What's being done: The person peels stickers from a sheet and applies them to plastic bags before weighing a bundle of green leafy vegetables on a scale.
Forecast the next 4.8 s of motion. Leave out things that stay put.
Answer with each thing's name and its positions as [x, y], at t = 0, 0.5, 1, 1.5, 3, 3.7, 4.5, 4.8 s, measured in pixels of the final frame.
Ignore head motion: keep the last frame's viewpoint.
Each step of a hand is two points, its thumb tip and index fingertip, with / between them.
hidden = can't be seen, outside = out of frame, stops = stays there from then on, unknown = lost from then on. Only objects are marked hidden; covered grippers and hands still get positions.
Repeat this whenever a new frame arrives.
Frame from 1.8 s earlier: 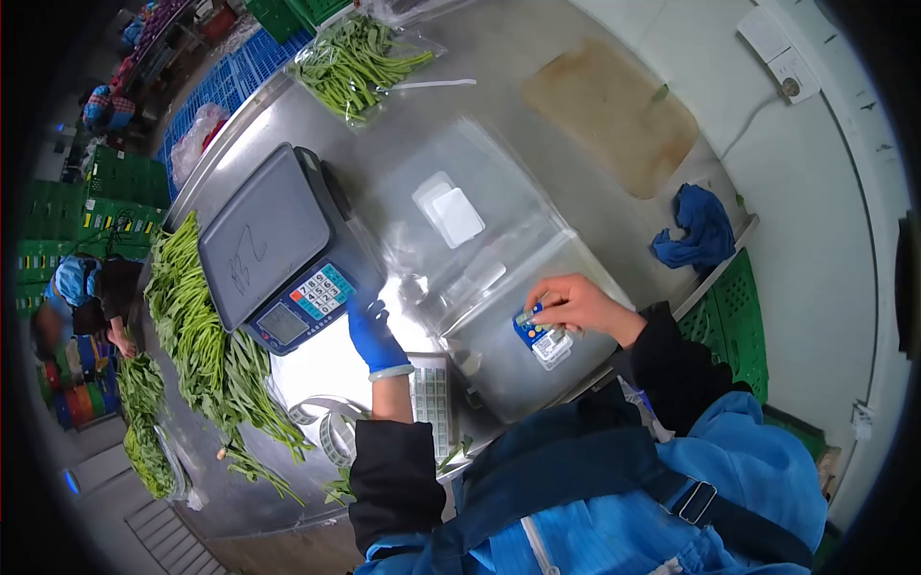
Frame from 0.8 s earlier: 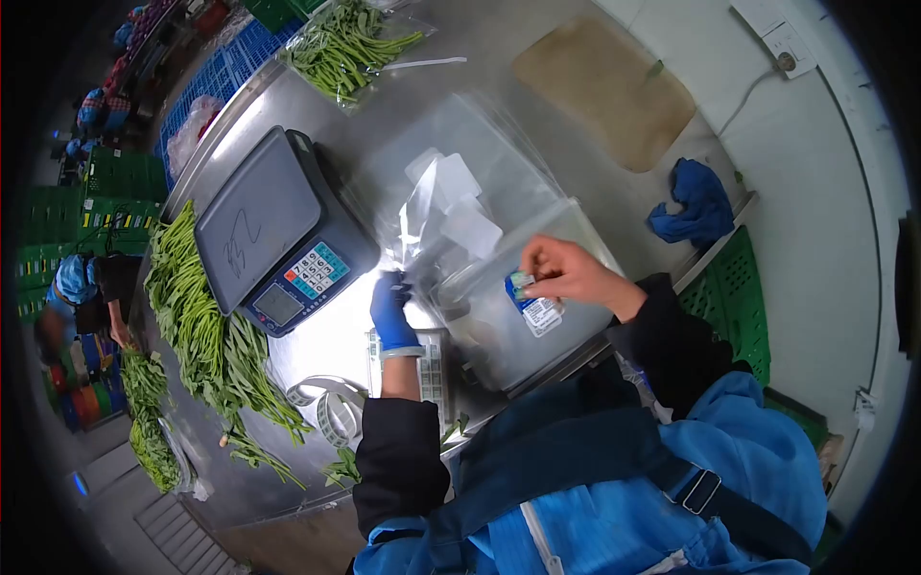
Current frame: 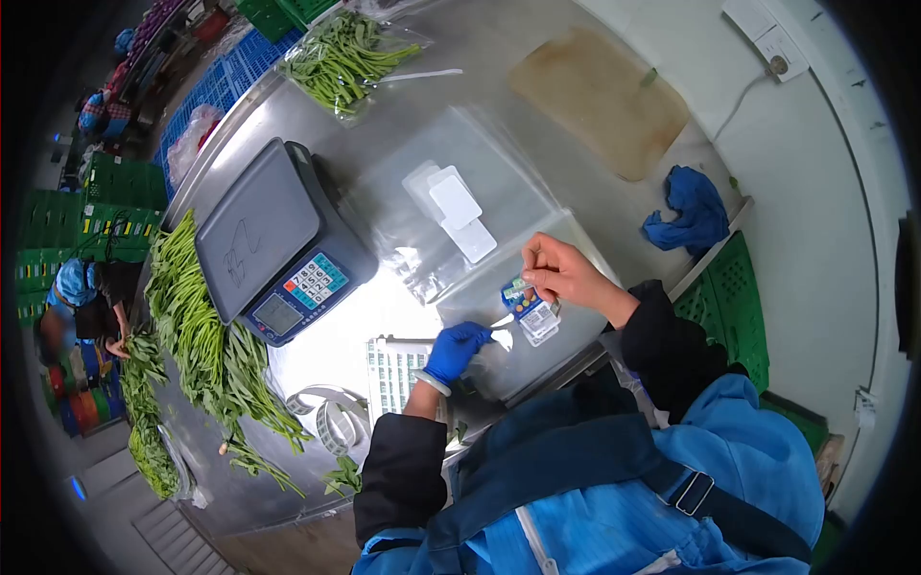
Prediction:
clear labelled plastic bag: [521, 305] [456, 209] hidden hidden hidden hidden hidden hidden
clear labelled plastic bag: hidden [525, 310] [492, 289] [460, 209] hidden hidden hidden hidden
left hand: [485, 335]/[488, 336] [495, 351]/[489, 336] [436, 297]/[446, 299] [514, 365]/[502, 356] [291, 559]/[288, 546] [357, 476]/[341, 481] stops
right hand: [526, 276]/[534, 269] [508, 299]/[507, 286] [513, 282]/[522, 273] [517, 293]/[509, 290] [620, 302]/[622, 274] [622, 309]/[618, 284] stops

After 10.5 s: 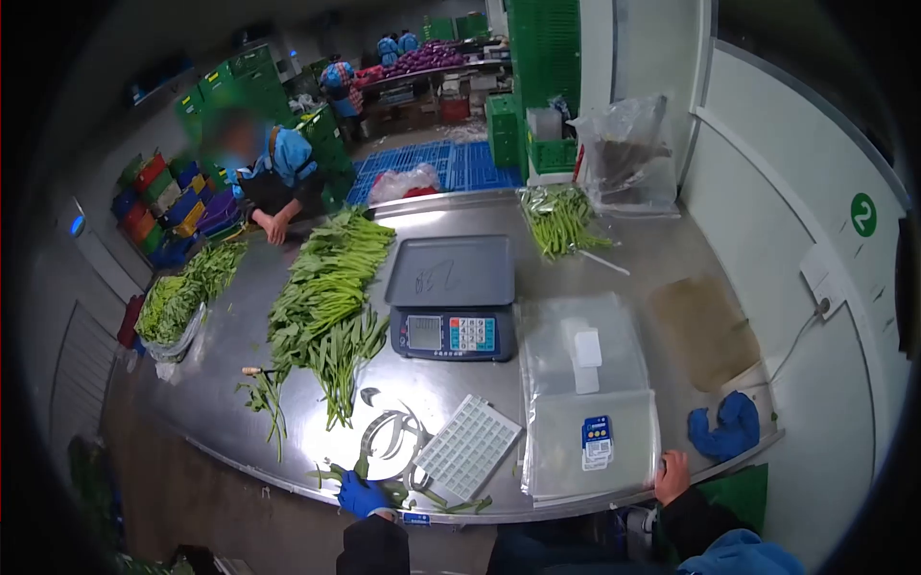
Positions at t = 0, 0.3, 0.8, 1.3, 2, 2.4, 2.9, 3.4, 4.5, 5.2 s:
right hand: [663, 469]/[665, 458] [662, 469]/[664, 457] [661, 470]/[664, 457] [661, 471]/[663, 458] [662, 472]/[665, 461] [662, 472]/[665, 461] [662, 472]/[665, 462] [663, 471]/[665, 459] [704, 440]/[711, 434] [683, 411]/[690, 391]

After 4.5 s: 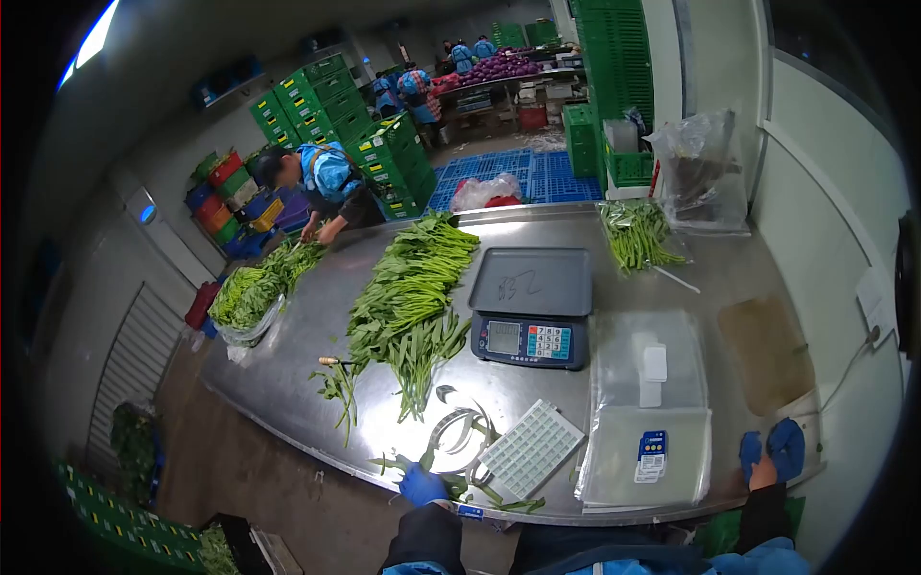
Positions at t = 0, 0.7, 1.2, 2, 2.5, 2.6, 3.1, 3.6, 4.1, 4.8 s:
sheet of small green-white stickers: [531, 451] [531, 451] [526, 451] [597, 483] [629, 478] [626, 482] [555, 456] stops
clear labelled plastic bag: [646, 456] [646, 456] [646, 456] [646, 456] [646, 456] [646, 456] [646, 456] [656, 445] [676, 356] hidden
clear labelled plastic bag: hidden hidden hidden hidden hidden hidden hidden hidden [657, 445] [660, 366]
left hand: [427, 472]/[422, 469] [430, 472]/[419, 464] [429, 471]/[425, 469] [578, 455]/[575, 423] [630, 456]/[630, 449] [630, 457]/[626, 455] [575, 432]/[578, 409] [619, 474]/[623, 464] [621, 457]/[626, 455] [621, 480]/[626, 468]
right hand: [751, 465]/[759, 460] [734, 432]/[744, 412] [563, 432]/[570, 426] [628, 472]/[628, 465] [648, 447]/[655, 438] [652, 445]/[659, 440] [663, 446]/[663, 450] [664, 422]/[676, 420] [685, 429]/[687, 430] [660, 433]/[670, 423]

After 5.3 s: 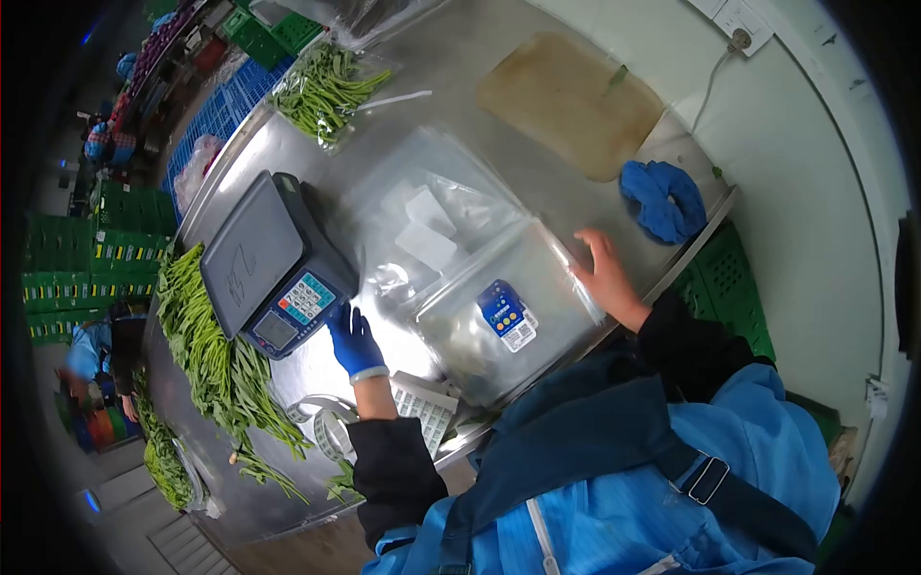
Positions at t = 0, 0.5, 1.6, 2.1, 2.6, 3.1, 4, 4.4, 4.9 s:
sheet of small green-white stickers: [424, 410] [424, 410] [480, 384] [470, 385] [459, 408] [423, 413] [393, 394] stops
clear labelled plastic bag: [427, 230] [428, 210] [428, 210] [428, 210] [428, 210] [428, 210] hidden hidden hidden
clear labelled plastic bag: [505, 315] [505, 315] [505, 315] [505, 315] [505, 315] [505, 315] [428, 246] [427, 205] hidden
clear labelled plastic bag: hidden hidden hidden hidden hidden hidden [504, 298] [504, 298] [424, 230]
short sticker strip: hidden hidden hidden hidden hidden [507, 298] [515, 307] [488, 283] [493, 280]
left hand: [327, 320]/[337, 305] [407, 331]/[408, 318] [422, 385]/[410, 368] [405, 370]/[407, 358] [414, 371]/[414, 361] [399, 371]/[393, 361] [398, 304]/[407, 297] [495, 355]/[488, 339] [375, 296]/[378, 286]
right hand: [574, 266]/[581, 236] [558, 272]/[555, 236] [472, 351]/[479, 334] [476, 344]/[503, 334] [453, 361]/[450, 337] [485, 278]/[489, 275] [500, 291]/[501, 285] [486, 283]/[488, 273] [496, 280]/[494, 264]

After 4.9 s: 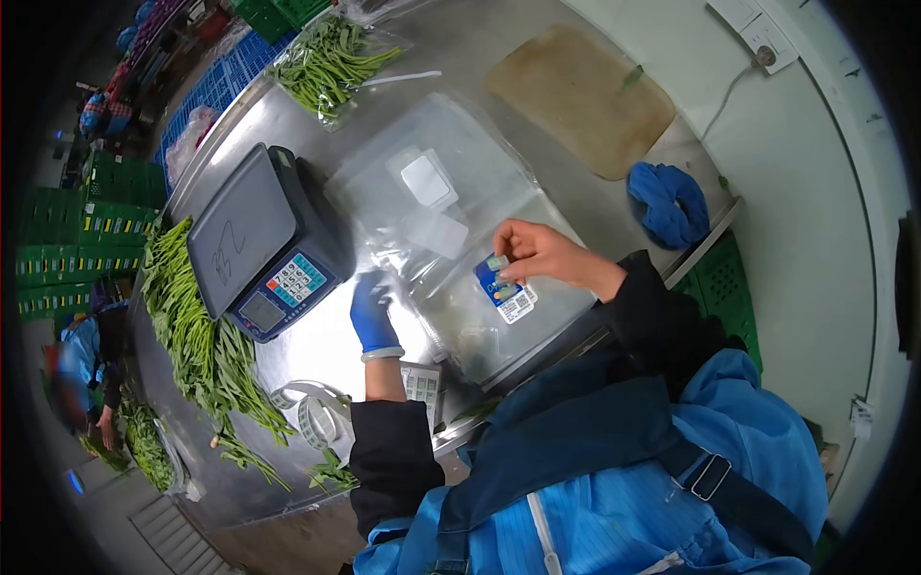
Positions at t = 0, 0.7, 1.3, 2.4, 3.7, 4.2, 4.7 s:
sheet of small green-white stickers: [419, 391] [419, 391] [419, 391] [419, 391] [435, 385] [437, 377] [408, 371]
clear labelled plastic bag: [427, 216] [427, 188] hidden hidden hidden hidden hidden
clear labelled plastic bag: [504, 292] [493, 287] [428, 190] hidden hidden hidden hidden
clear labelled plastic bag: hidden hidden hidden [498, 287] [429, 188] stops
short sticker strip: [501, 273] [486, 255] hidden hidden hidden hidden hidden
left hand: [369, 281]/[373, 272] [457, 312]/[460, 310] [488, 346]/[482, 331] [469, 322]/[468, 322] [413, 363]/[409, 339] [418, 344]/[411, 338] [485, 343]/[478, 329]
right hand: [504, 274]/[503, 256] [495, 266]/[498, 249] [490, 265]/[488, 255] [488, 258]/[493, 242] [425, 350]/[429, 344] [440, 333]/[442, 327] [484, 269]/[496, 262]

